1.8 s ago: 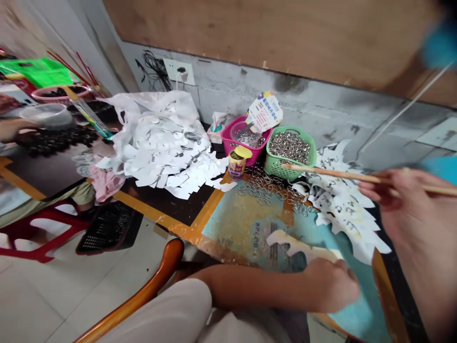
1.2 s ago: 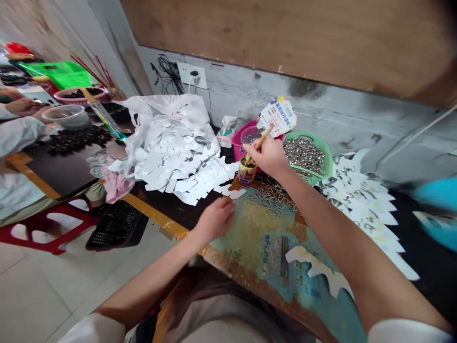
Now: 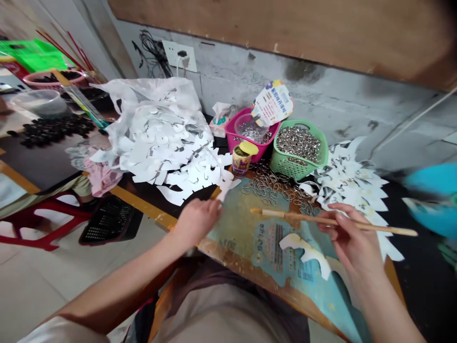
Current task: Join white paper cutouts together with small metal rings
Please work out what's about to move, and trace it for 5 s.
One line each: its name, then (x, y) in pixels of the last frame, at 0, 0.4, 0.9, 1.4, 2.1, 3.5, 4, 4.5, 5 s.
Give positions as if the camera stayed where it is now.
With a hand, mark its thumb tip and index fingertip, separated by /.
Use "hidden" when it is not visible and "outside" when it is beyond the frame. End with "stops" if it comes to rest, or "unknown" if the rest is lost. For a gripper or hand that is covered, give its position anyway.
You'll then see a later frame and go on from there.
long wooden glue brush: (332, 222) (309, 227) (298, 218) (300, 210) (323, 173) (302, 204) (300, 213) stops
white notched paper cutout: (221, 195) (237, 217) stops
left hand: (218, 208)/(215, 207) (252, 257)/(245, 243) (240, 258)/(241, 241) (237, 258)/(240, 241) (236, 248)/(238, 240) stops
right hand: (334, 215)/(330, 207) (296, 222)/(291, 219) (286, 215)/(282, 214) (285, 208)/(280, 209) (302, 170)/(305, 167) (291, 204)/(289, 193) (289, 211)/(285, 213) stops

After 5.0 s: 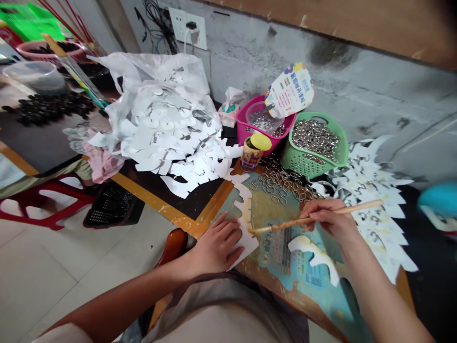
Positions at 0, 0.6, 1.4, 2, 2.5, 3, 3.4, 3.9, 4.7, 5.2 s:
long wooden glue brush: (316, 217) (313, 215) (312, 208) (305, 218) (306, 222) (317, 234) (317, 227) (324, 233) (338, 240) (338, 241)
right hand: (307, 213)/(302, 214) (306, 212)/(301, 213) (308, 209)/(302, 208) (303, 214)/(298, 215) (304, 221)/(299, 221) (317, 231)/(310, 231) (314, 225)/(309, 225) (317, 231)/(311, 232) (325, 236)/(319, 238) (323, 235)/(319, 236)

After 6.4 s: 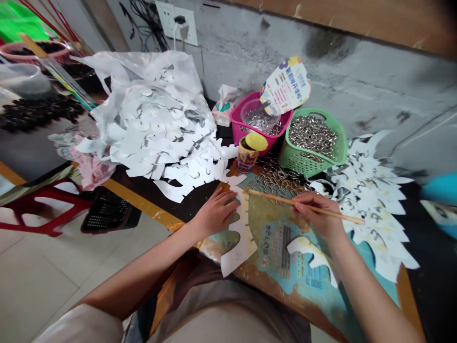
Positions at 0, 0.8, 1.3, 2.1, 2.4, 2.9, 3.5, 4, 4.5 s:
long wooden glue brush: (305, 206) (305, 217) (309, 215) (308, 149) (274, 137) (319, 113) (318, 203) (305, 204) (312, 213)
right hand: (295, 205)/(294, 203) (298, 218)/(296, 217) (300, 212)/(298, 213) (293, 133)/(296, 158) (265, 131)/(269, 148) (293, 106)/(285, 137) (311, 198)/(305, 196) (298, 201)/(292, 202) (306, 207)/(299, 210)

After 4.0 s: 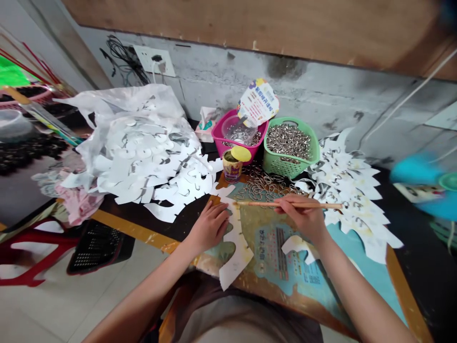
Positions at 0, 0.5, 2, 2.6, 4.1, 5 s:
long wooden glue brush: (288, 204) (296, 211) (308, 227) outside (329, 146) (294, 136)
white notched paper cutout: (237, 234) (237, 235) (239, 234) (255, 223) (305, 223) (305, 223)
white notched paper cutout: hidden hidden hidden hidden (186, 189) (203, 206)
left hand: (226, 221)/(230, 219) (226, 220)/(230, 219) (230, 277)/(234, 277) (260, 232)/(257, 236) (187, 192)/(186, 194) (201, 210)/(198, 215)
right hand: (282, 202)/(277, 204) (290, 206)/(285, 210) (307, 225)/(296, 223) outside (330, 143)/(328, 155) (284, 126)/(289, 142)

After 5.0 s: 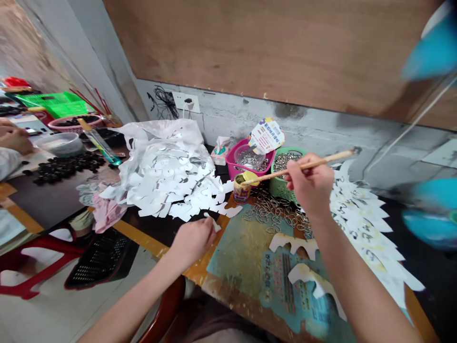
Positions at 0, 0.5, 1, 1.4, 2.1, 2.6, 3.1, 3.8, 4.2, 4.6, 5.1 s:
long wooden glue brush: (296, 169) (330, 241) (289, 253) (284, 284) (277, 337) outside (298, 243) (289, 241) (284, 239) (290, 248) (296, 204)
white notched paper cutout: (214, 224) (237, 242) (237, 244) stops
left hand: (212, 227)/(208, 232) (237, 256)/(239, 246) (237, 289)/(239, 264) (235, 290)/(239, 265) (237, 288)/(237, 268) (237, 289)/(236, 269) (238, 290)/(236, 269) (238, 291)/(235, 269) (237, 289)/(236, 269) (235, 286)/(235, 269) (235, 284)/(236, 268)
right hand: (288, 161)/(292, 173) (337, 233)/(336, 230) (285, 254)/(277, 248) (280, 279)/(265, 264) outside outside (301, 238)/(295, 239) (289, 227)/(288, 232) (289, 230)/(287, 235) (294, 231)/(293, 241) (303, 200)/(302, 201)

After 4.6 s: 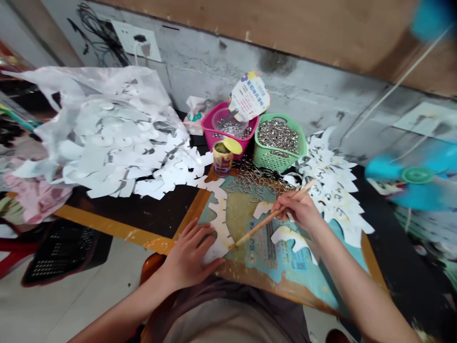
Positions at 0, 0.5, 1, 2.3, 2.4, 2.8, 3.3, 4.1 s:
long wooden glue brush: (273, 214) (283, 167) (314, 103) (321, 184) (309, 195) (282, 218) (278, 218) (285, 219)
right hand: (279, 198)/(277, 207) (291, 162)/(289, 164) (285, 108)/(276, 117) (320, 179)/(317, 171) (313, 193)/(308, 189) (283, 212)/(280, 212) (281, 208)/(278, 210) (288, 214)/(284, 215)

